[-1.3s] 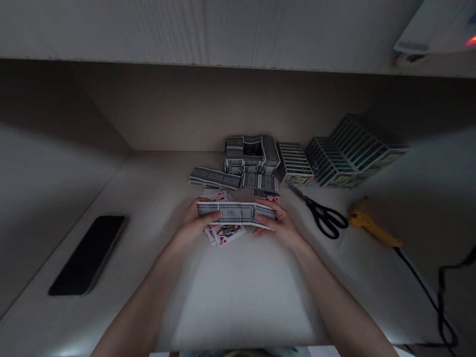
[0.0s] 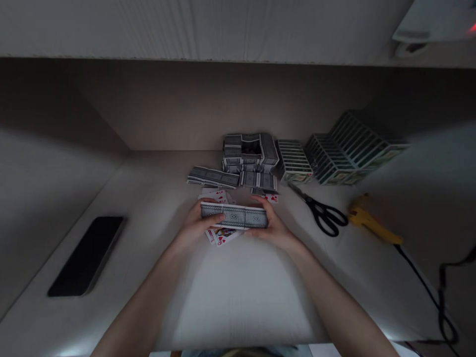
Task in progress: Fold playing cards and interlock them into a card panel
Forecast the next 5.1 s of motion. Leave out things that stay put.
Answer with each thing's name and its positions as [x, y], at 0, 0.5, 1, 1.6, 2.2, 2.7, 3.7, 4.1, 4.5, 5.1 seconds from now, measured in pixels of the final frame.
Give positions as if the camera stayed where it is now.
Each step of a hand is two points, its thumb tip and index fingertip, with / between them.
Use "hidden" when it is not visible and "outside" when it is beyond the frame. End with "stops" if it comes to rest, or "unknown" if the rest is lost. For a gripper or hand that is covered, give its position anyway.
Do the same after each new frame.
long strip of interlocked folded cards: [232, 216] [234, 219] [234, 214] [240, 211] [240, 212] [245, 226] [240, 233] [229, 229] [231, 220] [197, 189]
small folded playing card: [257, 218] [255, 223] [248, 235] [244, 236] [244, 236] [243, 254] [244, 257] [239, 252] [249, 236] [220, 194]
left hand: [223, 213]/[217, 205] [229, 220]/[220, 205] [240, 227]/[238, 219] [235, 217]/[236, 221] [239, 223]/[237, 230] [243, 233]/[241, 232] [235, 218]/[230, 225] [221, 210]/[216, 205] [220, 209]/[214, 209] [178, 185]/[174, 187]
right hand: [249, 235]/[251, 199] [245, 236]/[246, 211] [245, 219]/[247, 220] [247, 217]/[252, 223] [247, 219]/[250, 225] [252, 214]/[249, 219] [246, 218]/[245, 225] [239, 236]/[243, 235] [244, 223]/[247, 224] [253, 213]/[250, 216]

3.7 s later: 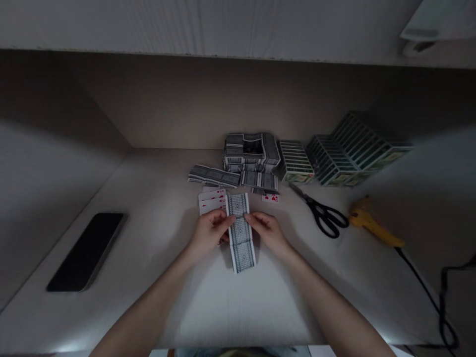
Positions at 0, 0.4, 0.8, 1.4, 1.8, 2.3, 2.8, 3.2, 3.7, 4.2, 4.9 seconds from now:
long strip of interlocked folded cards: [240, 232] [229, 227] [231, 219] [197, 187] [210, 174] [215, 175] stops
small folded playing card: [243, 257] [239, 251] [249, 236] [220, 193] [230, 179] hidden hidden hidden hidden hidden hidden
queen of hearts playing card: [226, 231] [226, 231] [226, 231] [226, 231] [226, 231] [226, 231] [230, 226] [230, 219] [242, 219] [249, 204] [251, 205]
left hand: [235, 217]/[230, 224] [222, 209]/[217, 204] [220, 207]/[215, 207] [179, 183]/[175, 184] [192, 168]/[190, 168] [198, 169]/[185, 164] [234, 235]/[235, 211] [234, 228]/[237, 212] [242, 218]/[245, 211] [220, 182]/[225, 172] [222, 181]/[227, 172]
right hand: [246, 217]/[245, 225] [239, 235]/[243, 234] [244, 222]/[247, 223] [253, 212]/[250, 216] [253, 212]/[250, 214] [252, 212]/[250, 215] [253, 210]/[250, 212] [248, 213]/[247, 213] [247, 216]/[254, 219] [256, 202]/[257, 208] [256, 203]/[257, 208]

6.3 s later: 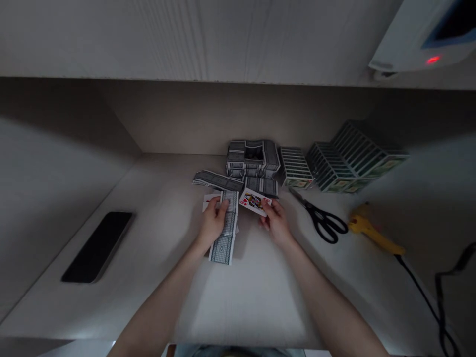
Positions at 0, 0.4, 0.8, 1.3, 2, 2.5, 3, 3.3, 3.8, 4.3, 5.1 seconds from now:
long strip of interlocked folded cards: [225, 227] [224, 227] [225, 227] [224, 227] [226, 230] [231, 234] [230, 235] [228, 234] [203, 216] [210, 220] [212, 220]
queen of hearts playing card: [255, 201] [257, 199] [254, 202] [250, 206] [248, 211] [248, 212] [247, 213] [245, 213] [212, 189] [224, 196] [225, 196]
jack of hearts playing card: hidden hidden hidden hidden hidden hidden hidden hidden [216, 228] [225, 228] [235, 218]
left hand: [226, 203]/[227, 202] [227, 205]/[226, 207] [226, 205]/[221, 194] [225, 206]/[221, 195] [231, 211]/[225, 197] [236, 214]/[228, 201] [236, 214]/[230, 202] [235, 212]/[230, 200] [202, 194]/[195, 186] [211, 201]/[204, 188] [212, 200]/[204, 187]
right hand: [264, 202]/[263, 207] [267, 201]/[264, 206] [267, 202]/[260, 201] [256, 209]/[259, 199] [253, 212]/[254, 204] [249, 214]/[250, 204] [247, 215]/[248, 203] [253, 208]/[249, 204] [228, 237]/[225, 221] [230, 236]/[233, 218] [249, 214]/[250, 215]

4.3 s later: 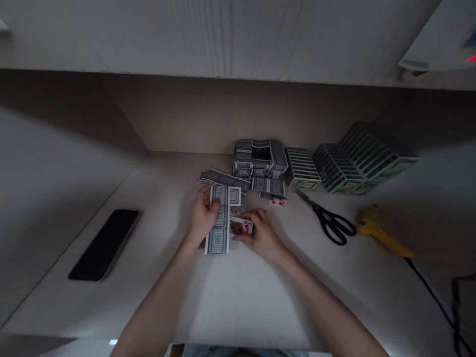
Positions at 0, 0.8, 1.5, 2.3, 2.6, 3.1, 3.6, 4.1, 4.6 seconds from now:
long strip of interlocked folded cards: [218, 219] [220, 219] [219, 221] [221, 219] [222, 220] [224, 220] [227, 222] [231, 225] [231, 226]
queen of hearts playing card: [233, 195] [234, 195] [234, 192] [232, 193] [234, 194] [237, 194] [241, 198] [245, 200] [246, 201]
jack of hearts playing card: [239, 227] [251, 217] [256, 220] [248, 213] [248, 216] [249, 216] [245, 220] stops
left hand: [219, 200]/[212, 187] [221, 199]/[212, 185] [222, 198]/[217, 189] [219, 198]/[213, 189] [221, 199]/[213, 188] [223, 200]/[214, 187] [227, 202]/[219, 189] [237, 209]/[234, 201] [237, 209]/[232, 201]
right hand: [238, 235]/[241, 218] [258, 214]/[258, 214] [265, 212]/[260, 207] [260, 217]/[258, 208] [255, 219]/[258, 210] [256, 217]/[258, 211] [251, 222]/[248, 218] [252, 223]/[246, 222] [250, 224]/[247, 227]

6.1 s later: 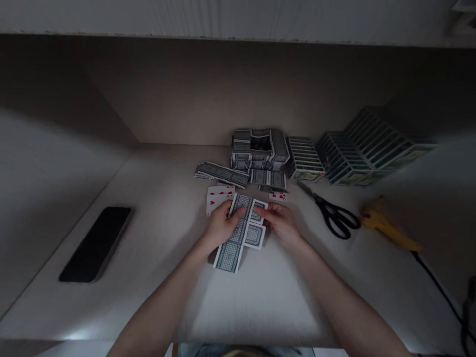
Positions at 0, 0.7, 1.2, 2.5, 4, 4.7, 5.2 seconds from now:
left hand: [244, 209]/[243, 209] [243, 209]/[243, 207] [243, 210]/[242, 207] [243, 208]/[242, 207] [244, 211]/[238, 195] stops

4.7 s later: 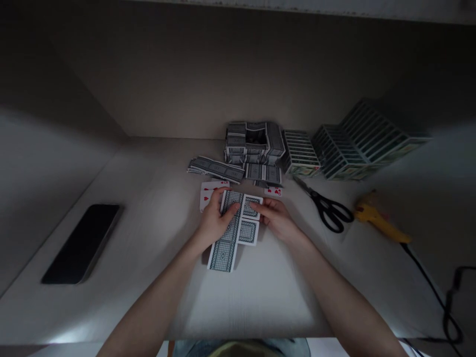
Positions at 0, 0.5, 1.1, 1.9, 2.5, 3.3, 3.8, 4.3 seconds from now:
long strip of interlocked folded cards: [226, 230] [226, 230] [218, 218] [208, 198] [206, 197] [207, 197] [208, 198] [210, 195]
queen of hearts playing card: [251, 207] [251, 207] [232, 186] [214, 167] [213, 169] [218, 168] [222, 170] [223, 167]
jack of hearts playing card: [246, 231] [247, 231] [236, 209] [224, 187] [221, 187] [225, 190] [226, 193] [228, 188]
ten of hearts playing card: hidden hidden hidden [254, 193] [243, 209] [238, 215] [238, 219] [238, 213]
left hand: [237, 206]/[231, 191] [237, 206]/[232, 190] [216, 193]/[208, 177] [203, 184]/[202, 177] [199, 185]/[194, 176] [203, 186]/[197, 174] [206, 188]/[197, 173] [204, 186]/[205, 178]
right hand: [253, 206]/[253, 207] [253, 206]/[251, 206] [258, 199]/[255, 204] [261, 198]/[260, 200] [254, 205]/[253, 194] [244, 212]/[245, 207] [244, 216]/[243, 211] [246, 214]/[241, 213]

